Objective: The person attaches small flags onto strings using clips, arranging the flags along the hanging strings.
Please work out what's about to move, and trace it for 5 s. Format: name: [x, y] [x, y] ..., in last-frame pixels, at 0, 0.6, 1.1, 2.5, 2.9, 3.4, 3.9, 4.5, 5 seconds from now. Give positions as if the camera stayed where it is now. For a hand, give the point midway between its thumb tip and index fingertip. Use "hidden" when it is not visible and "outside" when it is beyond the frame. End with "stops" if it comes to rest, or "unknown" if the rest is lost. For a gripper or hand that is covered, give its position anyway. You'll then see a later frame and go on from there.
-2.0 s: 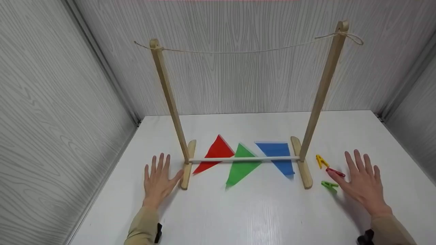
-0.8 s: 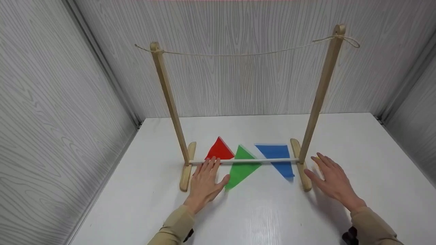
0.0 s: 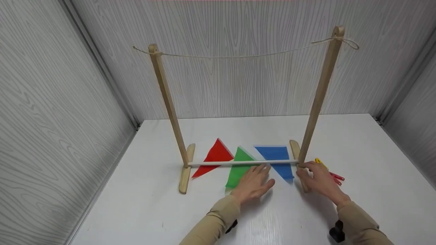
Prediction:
blue triangular flag: [279, 158] [279, 158] [281, 165] [276, 183] [277, 184] [276, 186] [276, 186] [282, 183] [287, 185]
left hand: [269, 170] [282, 180] [278, 184] [270, 188] [270, 187] [270, 187] [270, 184] [268, 168] [265, 161]
right hand: [295, 165] [294, 166] [293, 167] [286, 170] [285, 173] [284, 176] [284, 175] [288, 164] [284, 159]

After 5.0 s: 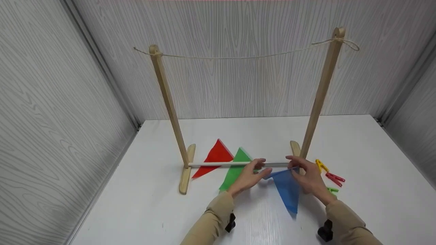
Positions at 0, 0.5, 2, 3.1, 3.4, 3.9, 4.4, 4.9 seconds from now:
blue triangular flag: [287, 186] [288, 185] [277, 171] [276, 170] [276, 170] [275, 169] [273, 159] [275, 147]
red clothespin: [335, 178] [335, 178] [335, 178] [335, 178] [336, 178] [334, 169] [333, 150] [335, 126]
left hand: [265, 161] [268, 169] [256, 159] [254, 159] [254, 159] [254, 158] [252, 148] [251, 135]
right hand: [285, 160] [285, 159] [332, 168] [336, 176] [336, 177] [332, 168] [336, 146] [342, 120]

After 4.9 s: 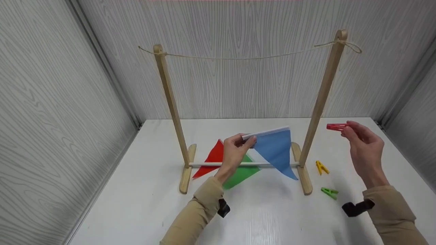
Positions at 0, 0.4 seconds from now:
blue triangular flag: [276, 148] [274, 135]
red clothespin: [337, 127] [342, 104]
left hand: [253, 135] [250, 124]
right hand: [343, 122] [349, 99]

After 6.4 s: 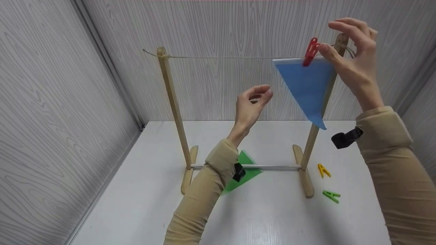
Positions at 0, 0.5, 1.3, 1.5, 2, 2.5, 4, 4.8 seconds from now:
green triangular flag: [245, 171] [245, 171] [245, 171] [245, 171] [245, 171] [245, 171] [251, 175] [253, 181]
left hand: [268, 88] [260, 109] [249, 136] [246, 144] [243, 158] [243, 167] [241, 178] [245, 180]
right hand: [319, 35] [327, 50] [318, 94] [311, 107] [295, 133] [275, 151] [266, 169] [265, 170]

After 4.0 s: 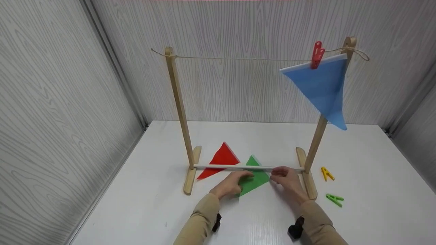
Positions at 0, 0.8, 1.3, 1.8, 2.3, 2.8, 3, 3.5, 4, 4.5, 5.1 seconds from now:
green triangular flag: [254, 176] [256, 183] [255, 185] [255, 185] [259, 190] [263, 194] [264, 195] [270, 195] [269, 193] [267, 191] [264, 188]
left hand: [243, 179] [248, 182] [248, 183] [249, 182] [248, 181] [248, 176] [247, 174] [246, 171] [248, 174] [247, 173] [246, 170]

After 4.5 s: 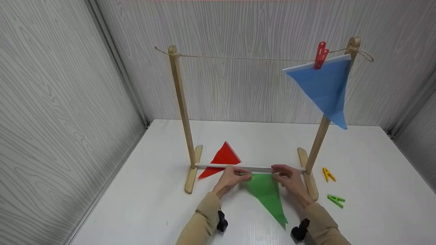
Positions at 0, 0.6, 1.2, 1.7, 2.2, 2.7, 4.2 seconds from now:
green triangular flag: [268, 191] [266, 188] [265, 184] [264, 182] [262, 178] stops
left hand: [248, 173] [247, 169] [248, 164] [246, 163] [244, 161] stops
right hand: [269, 168] [269, 167] [270, 163] [287, 161] [317, 163] [326, 167] [327, 174]

